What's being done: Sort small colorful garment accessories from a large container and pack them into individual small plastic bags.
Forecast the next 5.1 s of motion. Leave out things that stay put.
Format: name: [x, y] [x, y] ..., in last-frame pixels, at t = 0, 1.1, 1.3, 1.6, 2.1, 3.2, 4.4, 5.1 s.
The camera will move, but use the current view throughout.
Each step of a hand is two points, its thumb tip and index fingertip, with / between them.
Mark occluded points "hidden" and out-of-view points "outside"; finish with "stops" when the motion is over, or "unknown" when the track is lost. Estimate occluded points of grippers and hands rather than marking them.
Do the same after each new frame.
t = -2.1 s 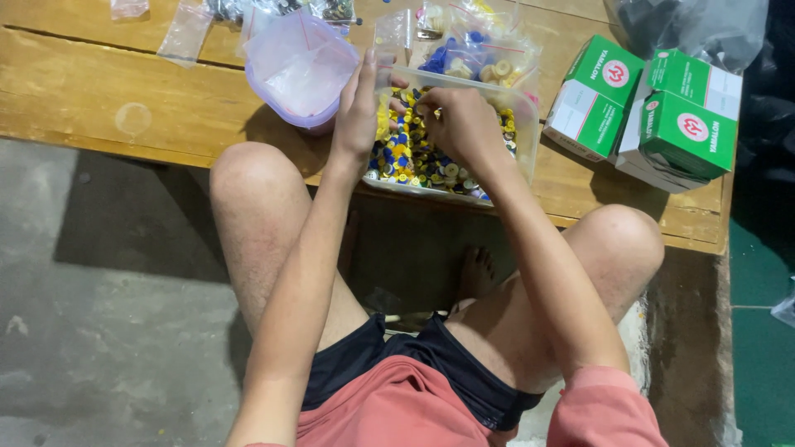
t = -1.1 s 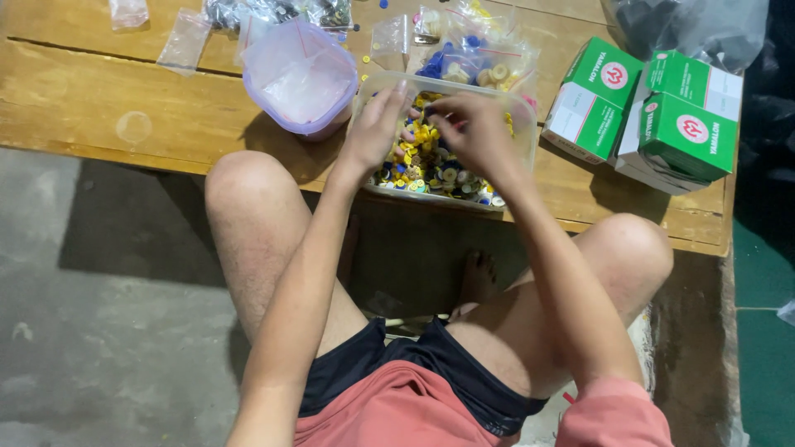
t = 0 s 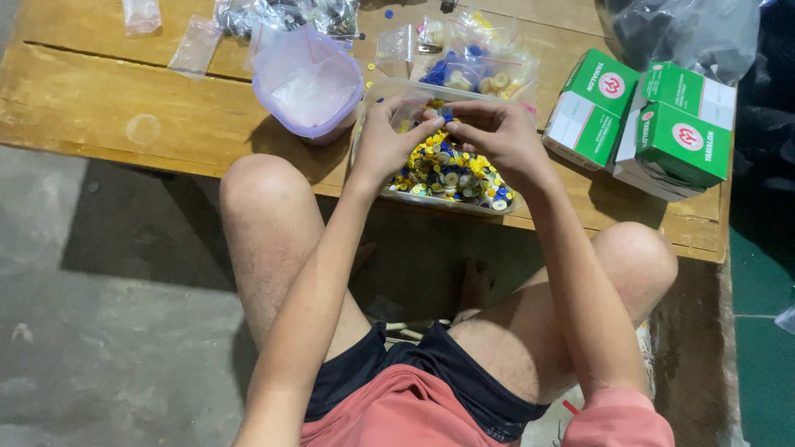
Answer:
small clear zip bag of yellow buttons: [405, 119] [406, 115] [408, 118] [410, 118] [407, 119] [400, 118] [401, 117] [422, 118]
yellow snap button: hidden hidden hidden hidden hidden hidden [434, 120] [448, 97]
left hand: [440, 117]/[435, 99] [429, 120]/[427, 98] [434, 123]/[432, 100] [432, 124]/[431, 102] [431, 131]/[430, 107] [419, 121]/[424, 104] [433, 119]/[420, 104] [420, 95]/[450, 112]
right hand: [445, 128]/[446, 107] [467, 119]/[456, 95] [462, 133]/[455, 93] [457, 130]/[451, 92] [453, 119]/[465, 86] [449, 144]/[439, 132] [433, 125]/[435, 110] [449, 100]/[449, 89]

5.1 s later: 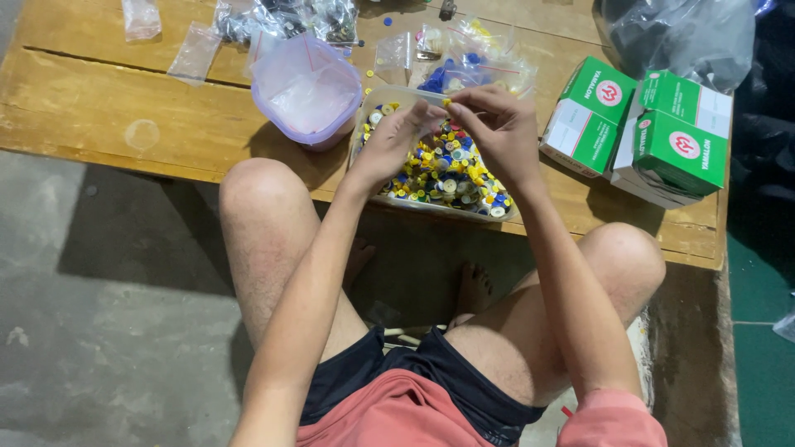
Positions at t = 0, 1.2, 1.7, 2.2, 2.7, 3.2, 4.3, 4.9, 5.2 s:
small clear zip bag of yellow buttons: [420, 122] [409, 133] [409, 135] [413, 134] [405, 125] [403, 122] [415, 137] [425, 131] [422, 133]
left hand: [418, 99]/[448, 116] [418, 151]/[418, 124] [417, 152]/[418, 128] [420, 147]/[419, 126] [422, 131]/[425, 120] [431, 127]/[426, 110] [429, 149]/[441, 129] [450, 130]/[457, 125] [431, 100]/[442, 110]
right hand: [447, 105]/[446, 93] [449, 134]/[441, 121] [431, 161]/[427, 154] [445, 143]/[442, 137] [443, 135]/[437, 123] [429, 132]/[429, 111] [430, 138]/[414, 132] [442, 123]/[432, 102] [473, 171]/[464, 161]

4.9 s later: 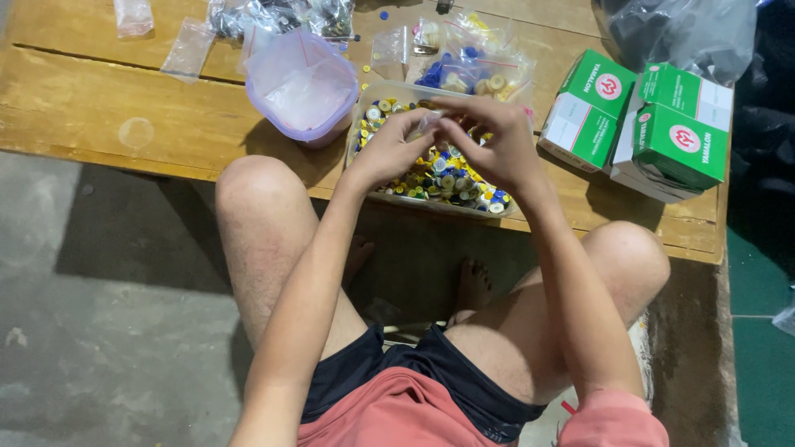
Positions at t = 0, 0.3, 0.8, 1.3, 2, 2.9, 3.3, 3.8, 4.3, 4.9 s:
left hand: [446, 127]/[454, 121] [426, 96]/[439, 106] [453, 113]/[445, 110] [450, 135]/[450, 104] [449, 135]/[447, 105] [454, 149]/[452, 137] [462, 156]/[453, 135] [455, 161]/[450, 140] [462, 134]/[458, 125] [429, 163]/[425, 140]
right hand: [438, 119]/[427, 99] [470, 167]/[461, 157] [472, 166]/[465, 159] [455, 142]/[457, 126] [454, 130]/[455, 113] [449, 129]/[450, 111] [451, 127]/[452, 112] [449, 134]/[437, 132] [457, 121]/[453, 112] [440, 157]/[441, 152]

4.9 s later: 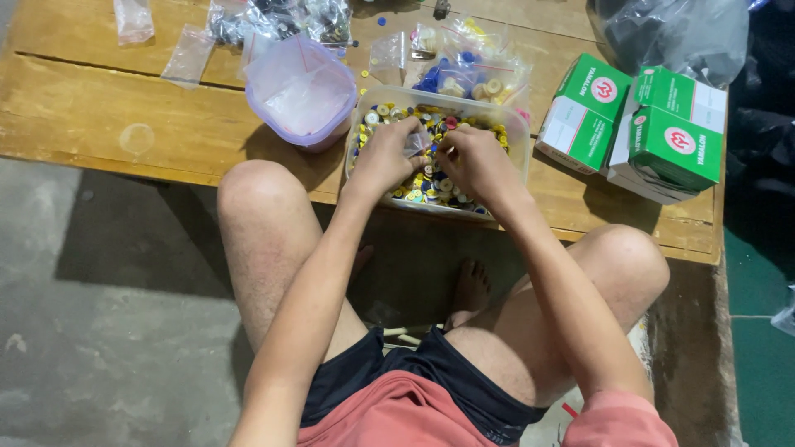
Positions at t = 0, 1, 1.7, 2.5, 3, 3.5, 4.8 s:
small clear zip bag of yellow buttons: [415, 143] [405, 139] [406, 137] [406, 128] [402, 128] [414, 128] [424, 140]
yellow snap button: hidden hidden hidden [441, 126] [440, 129] [451, 109] hidden
left hand: [429, 164]/[424, 141] [415, 145]/[420, 140] [415, 141]/[419, 136] [434, 133]/[437, 123] [434, 122]/[437, 115] [441, 125]/[440, 127] [445, 156]/[453, 143]
right hand: [439, 158]/[440, 153] [435, 161]/[433, 156] [432, 157]/[430, 154] [443, 123]/[437, 115] [445, 125]/[439, 117] [451, 113]/[452, 100] [438, 138]/[438, 132]

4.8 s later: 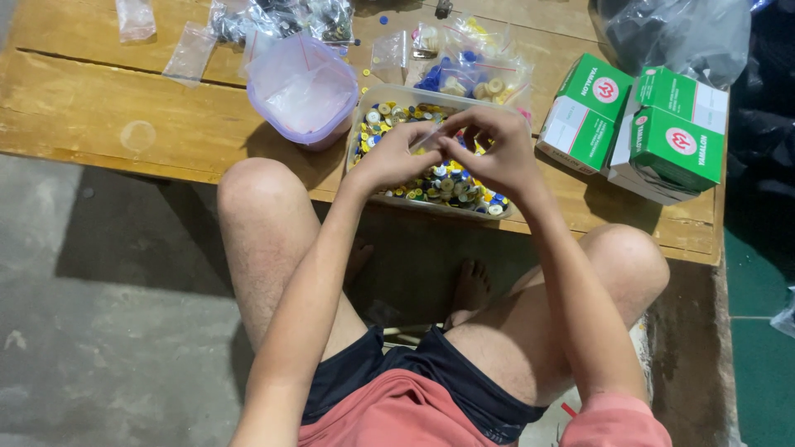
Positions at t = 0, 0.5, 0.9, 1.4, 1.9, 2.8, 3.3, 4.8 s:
small clear zip bag of yellow buttons: [425, 139] [402, 141] [397, 123] [404, 134] [407, 131] [401, 124] [394, 123] [394, 118]
yellow snap button: hidden hidden hidden hidden [428, 145] [430, 132] [429, 131] [445, 114]
left hand: [446, 156]/[455, 142] [412, 89]/[422, 105] [418, 127]/[403, 129] [416, 144]/[404, 143] [429, 140]/[426, 135] [428, 133]/[423, 120] [425, 127]/[419, 117] [425, 105]/[427, 103]
right hand: [439, 138]/[439, 132] [421, 174]/[419, 168] [441, 167]/[446, 160] [418, 167]/[420, 162] [433, 149]/[430, 138] [434, 142]/[431, 127] [436, 140]/[433, 129] [442, 122]/[445, 105]

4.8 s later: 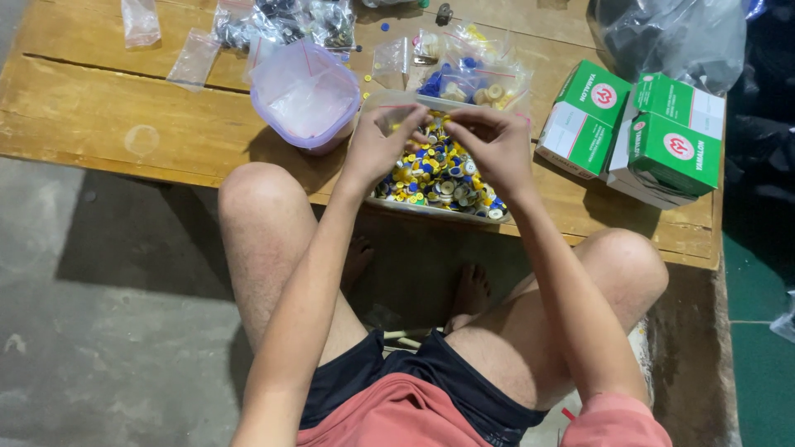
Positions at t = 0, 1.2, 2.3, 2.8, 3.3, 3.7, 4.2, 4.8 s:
small clear zip bag of yellow buttons: [396, 123] [420, 131] [424, 138] [399, 133] [392, 133] [405, 131] [393, 124] [393, 127]
left hand: [426, 110]/[428, 108] [456, 150]/[450, 98] [456, 158]/[453, 108] [385, 81]/[414, 86] [415, 128]/[398, 129] [423, 133]/[417, 146] [409, 112]/[415, 118] [404, 124]/[405, 129]
right hand: [443, 127]/[446, 110] [452, 125]/[447, 105] [445, 133]/[455, 120] [460, 122]/[457, 110] [456, 160]/[477, 147] [442, 156]/[464, 160] [464, 137]/[439, 119] [424, 154]/[417, 141]

